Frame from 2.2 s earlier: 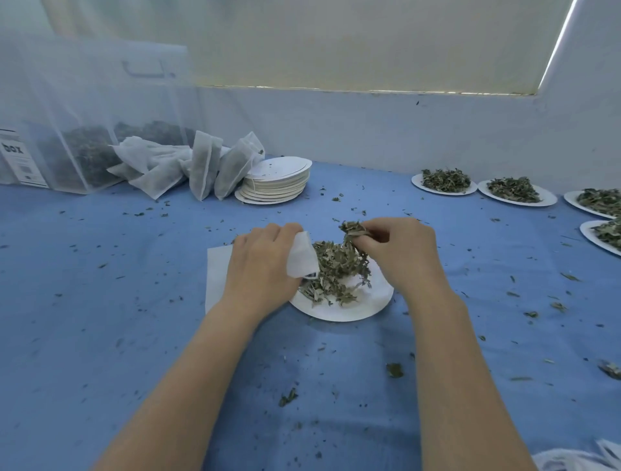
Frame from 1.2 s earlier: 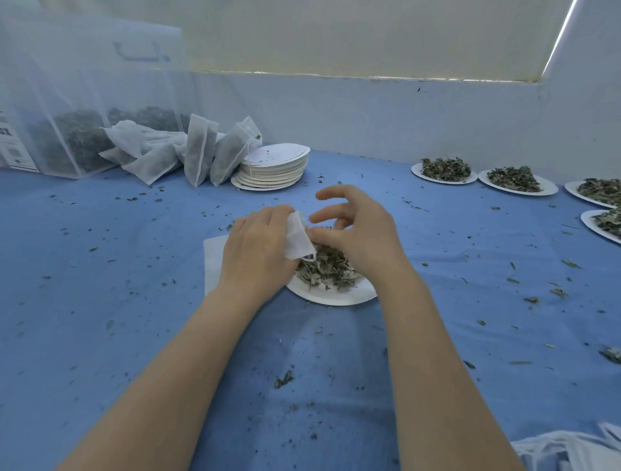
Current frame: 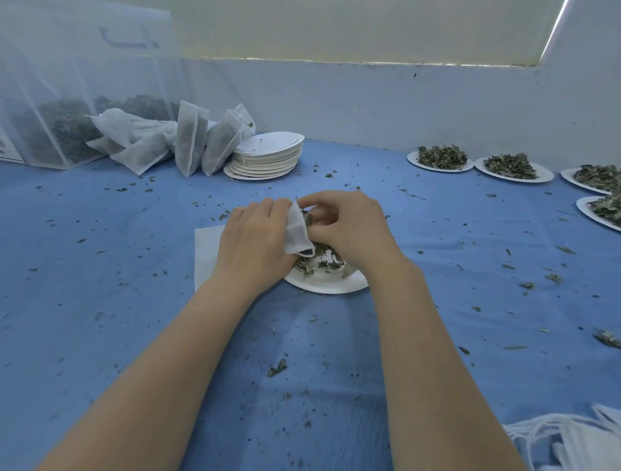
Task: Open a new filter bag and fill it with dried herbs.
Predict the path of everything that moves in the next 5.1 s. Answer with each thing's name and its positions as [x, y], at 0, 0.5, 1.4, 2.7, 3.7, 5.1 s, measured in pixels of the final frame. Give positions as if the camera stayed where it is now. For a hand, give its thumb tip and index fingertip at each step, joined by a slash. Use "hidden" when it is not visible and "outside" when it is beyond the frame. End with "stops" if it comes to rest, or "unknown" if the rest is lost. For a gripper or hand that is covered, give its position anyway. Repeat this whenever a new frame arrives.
white filter bag: [254, 245] [258, 243] [262, 235] [245, 243] [256, 236] [258, 238]
bunch of dried herbs: [318, 248] [319, 253] [316, 249] [322, 233] [327, 234] [321, 255]
left hand: [289, 242]/[279, 214] [293, 233]/[283, 207] [302, 224]/[284, 191] [282, 234]/[276, 203] [291, 235]/[277, 191] [297, 237]/[287, 195]
right hand: [304, 229]/[291, 206] [294, 222]/[301, 212] [302, 215]/[302, 201] [325, 213]/[327, 214] [340, 203]/[339, 198] [302, 228]/[280, 216]

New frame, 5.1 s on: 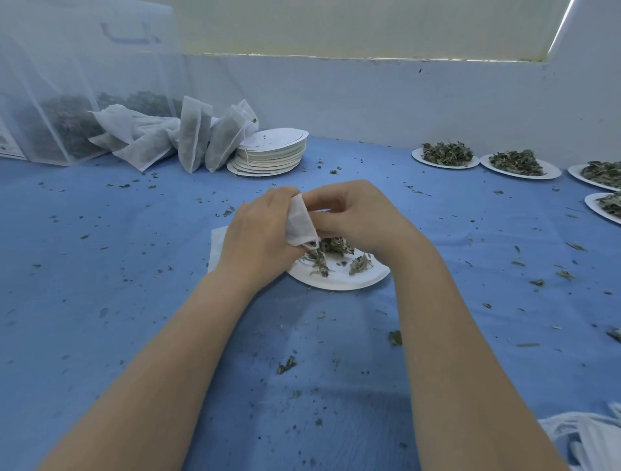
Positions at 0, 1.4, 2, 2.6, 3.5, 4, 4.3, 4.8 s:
bunch of dried herbs: [330, 251] [331, 257] [322, 248] [325, 248] [328, 260] [318, 243] [319, 243] [324, 227]
left hand: [304, 233]/[294, 190] [309, 239]/[298, 196] [293, 229]/[279, 194] [295, 227]/[281, 194] [311, 240]/[294, 202] [292, 226]/[281, 191] [291, 228]/[283, 193] [303, 243]/[295, 209]
right hand: [310, 223]/[287, 212] [299, 227]/[290, 227] [325, 227]/[311, 226] [332, 241]/[330, 239] [306, 222]/[303, 237] [306, 270]/[330, 254] [324, 265]/[321, 256] [334, 218]/[320, 215]

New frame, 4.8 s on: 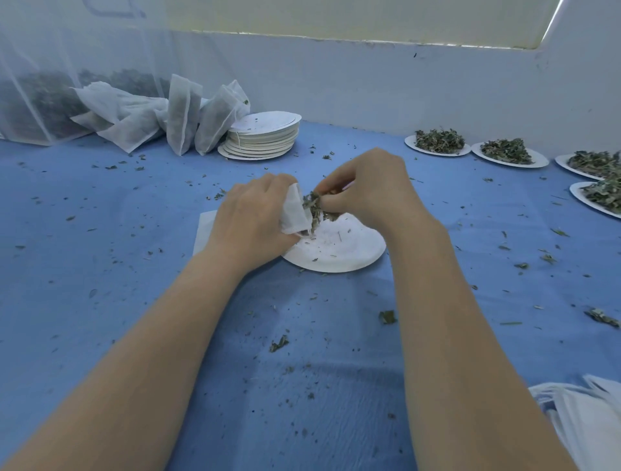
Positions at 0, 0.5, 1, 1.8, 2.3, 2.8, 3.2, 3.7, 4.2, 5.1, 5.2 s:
white filter bag: [255, 222] [264, 219] [257, 217] [257, 194] [262, 197] [266, 203] [279, 206] [273, 203] [248, 191] [259, 199] [260, 200]
bunch of dried herbs: [317, 209] hidden hidden [304, 227] [305, 230] [335, 197] [317, 184] [295, 236] [294, 234] [306, 224] [315, 202]
left hand: [296, 226]/[288, 191] [311, 221]/[293, 172] [312, 224]/[295, 168] [253, 206]/[252, 172] [263, 210]/[260, 175] [263, 215]/[262, 183] [293, 215]/[284, 182] [293, 210]/[280, 172] [249, 200]/[242, 164] [259, 207]/[252, 179] [263, 208]/[256, 179]
right hand: [327, 201]/[313, 197] [295, 205]/[289, 216] [281, 204]/[271, 204] [336, 210]/[305, 191] [316, 233]/[300, 218] [347, 196]/[331, 203] [317, 197]/[306, 192] [292, 191]/[289, 206] [319, 225]/[270, 219] [311, 221]/[304, 230] [320, 199]/[312, 207]

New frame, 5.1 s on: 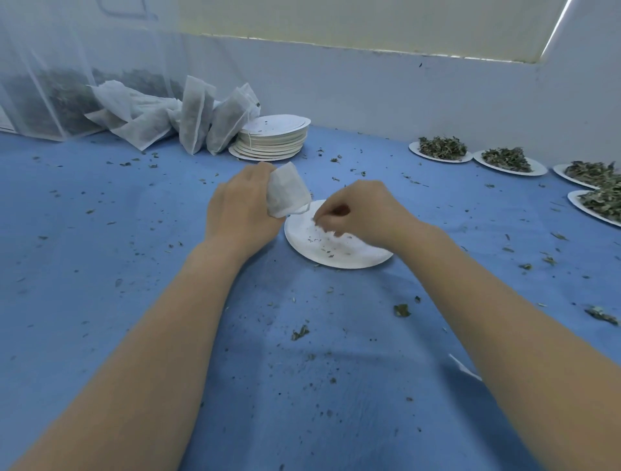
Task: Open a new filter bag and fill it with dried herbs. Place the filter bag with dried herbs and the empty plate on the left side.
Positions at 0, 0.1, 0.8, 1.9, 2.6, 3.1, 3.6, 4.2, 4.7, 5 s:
white filter bag: [276, 197] [276, 198] [282, 196] [235, 115] [228, 127] [221, 131] stops
white paper plate: [341, 234] [341, 234] [341, 234] [284, 115] [265, 121] [277, 122] stops
bunch of dried herbs: [320, 222] [331, 201] hidden hidden hidden hidden hidden hidden hidden hidden
left hand: [275, 205]/[269, 178] [279, 205]/[273, 178] [291, 214]/[280, 180] [251, 126]/[239, 130] [231, 130]/[200, 120] [271, 139]/[267, 126] [533, 209]/[529, 200] [620, 228]/[592, 203] [613, 234]/[569, 198] [620, 220]/[574, 195]
right hand: [326, 219]/[319, 227] [336, 198]/[328, 205] [332, 168]/[307, 157] [260, 135]/[313, 111] [248, 136]/[280, 113] [278, 139]/[313, 118] [560, 232]/[582, 185] outside outside outside

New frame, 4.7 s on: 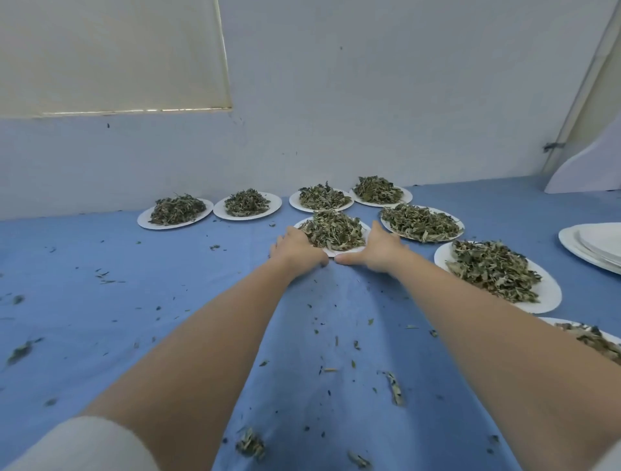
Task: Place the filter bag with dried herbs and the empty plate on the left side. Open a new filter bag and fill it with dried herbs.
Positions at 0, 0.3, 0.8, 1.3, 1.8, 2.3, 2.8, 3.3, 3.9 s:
white paper plate: [332, 237] [322, 234] [187, 288] outside outside outside stops
bunch of dried herbs: [333, 230] [322, 228] [184, 277] outside outside outside stops
left hand: [326, 261]/[291, 233] [316, 253]/[284, 235] [172, 315]/[132, 288] outside outside outside outside unknown
right hand: [331, 256]/[374, 220] [321, 256]/[362, 223] [180, 323]/[259, 241] outside outside outside outside unknown

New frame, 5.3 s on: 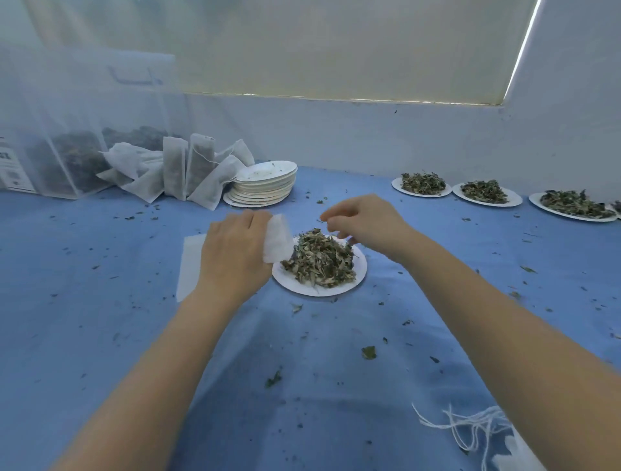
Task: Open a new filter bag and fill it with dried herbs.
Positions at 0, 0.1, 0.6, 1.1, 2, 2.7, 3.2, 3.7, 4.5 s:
white filter bag: [236, 254] [237, 256] [241, 255] [242, 252] [252, 247] [256, 247] [256, 245] [257, 245] [263, 242]
bunch of dried herbs: [319, 259] [319, 259] [314, 262] [313, 258] [309, 266] [309, 265] [309, 261] [311, 264] [310, 268]
left hand: [249, 261]/[257, 230] [252, 261]/[257, 234] [257, 256]/[261, 230] [261, 253]/[262, 225] [278, 239]/[271, 220] [284, 244]/[279, 222] [286, 240]/[275, 211] [285, 233]/[277, 208] [286, 240]/[285, 212]
right hand: [330, 220]/[320, 220] [324, 233]/[324, 228] [313, 239]/[316, 233] [307, 218]/[304, 221] [291, 236]/[268, 231] [290, 228]/[291, 208] [291, 225]/[302, 206] [289, 232]/[289, 216] [283, 244]/[277, 242]

